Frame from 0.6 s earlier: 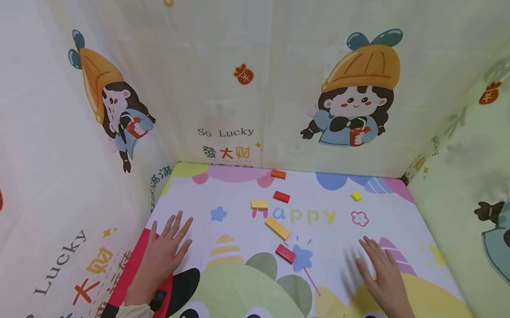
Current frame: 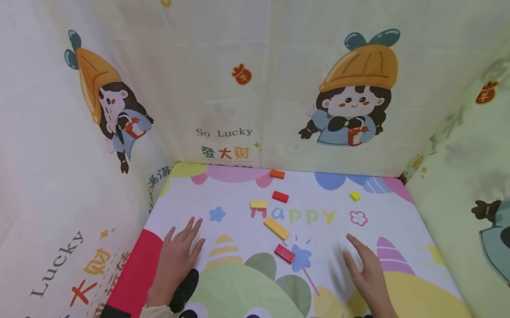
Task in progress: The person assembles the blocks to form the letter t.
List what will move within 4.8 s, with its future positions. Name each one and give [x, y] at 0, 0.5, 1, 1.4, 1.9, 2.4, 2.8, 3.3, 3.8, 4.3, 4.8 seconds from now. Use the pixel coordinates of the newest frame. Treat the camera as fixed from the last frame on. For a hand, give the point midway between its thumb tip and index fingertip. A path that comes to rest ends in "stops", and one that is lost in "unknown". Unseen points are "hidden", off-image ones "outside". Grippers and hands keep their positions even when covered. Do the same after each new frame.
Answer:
left hand: [200, 235] [206, 236] [218, 235] [229, 234] [244, 236] [254, 232] [259, 229] [265, 227] [268, 227] [271, 226] [281, 218]
right hand: [348, 248] [328, 248] [315, 247] [306, 246] [297, 241] [290, 237] [286, 236] [283, 235] [281, 235] [281, 235] [284, 232]

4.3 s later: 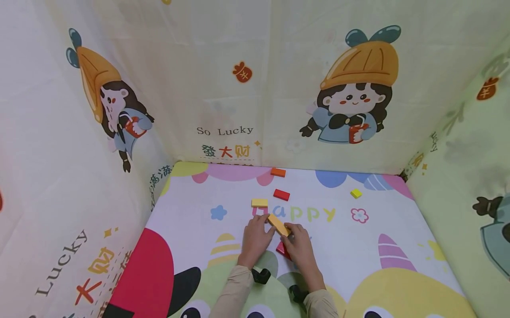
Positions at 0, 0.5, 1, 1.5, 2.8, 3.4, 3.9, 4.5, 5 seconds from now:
long golden-yellow block: [278, 225] [285, 222] [291, 220] stops
left hand: [273, 224] [282, 216] [288, 215] [290, 216] [290, 217] [277, 208] [269, 204] [266, 203] [264, 204]
right hand: [282, 233] [285, 230] [290, 228] stops

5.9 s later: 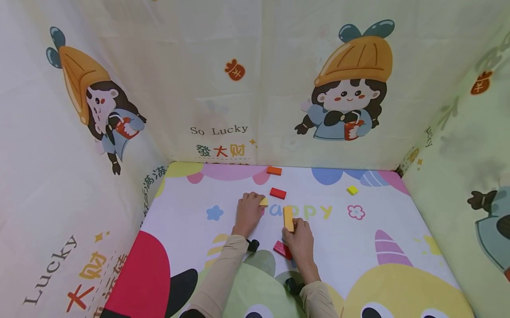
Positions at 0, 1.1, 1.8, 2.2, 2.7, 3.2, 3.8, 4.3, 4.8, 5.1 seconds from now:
short yellow rectangular block: [263, 201] [275, 203] [280, 203] stops
left hand: [264, 203] [277, 204] [282, 204] [283, 204] [283, 204] [284, 204] [284, 205] [285, 205] stops

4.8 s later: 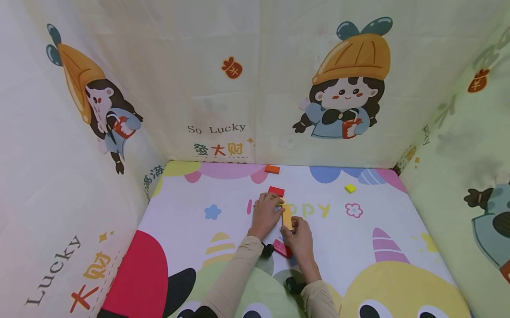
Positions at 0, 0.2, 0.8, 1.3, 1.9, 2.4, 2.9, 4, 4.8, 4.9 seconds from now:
red rectangular block: [277, 191] [277, 191] [277, 191] [277, 191] [277, 191] [276, 192] [276, 192] [282, 192] [291, 196] [292, 196]
right hand: [288, 225] [290, 223] [295, 208] [290, 196] [282, 193] [279, 193] [277, 193] [281, 193] [290, 198] [290, 198]

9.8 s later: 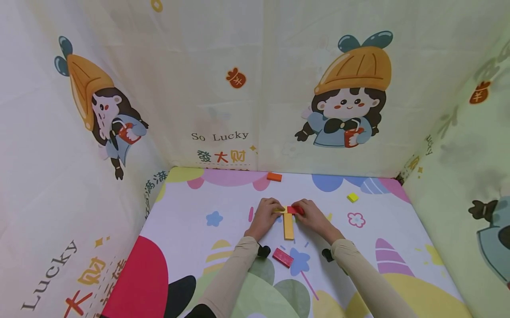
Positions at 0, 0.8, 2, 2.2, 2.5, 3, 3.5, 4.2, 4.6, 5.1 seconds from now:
left hand: [283, 213] [284, 214] [288, 219] stops
right hand: [294, 213] [293, 213] [294, 212] [293, 211] [291, 203] [286, 194] [284, 183] [279, 181] [280, 183] [282, 189]

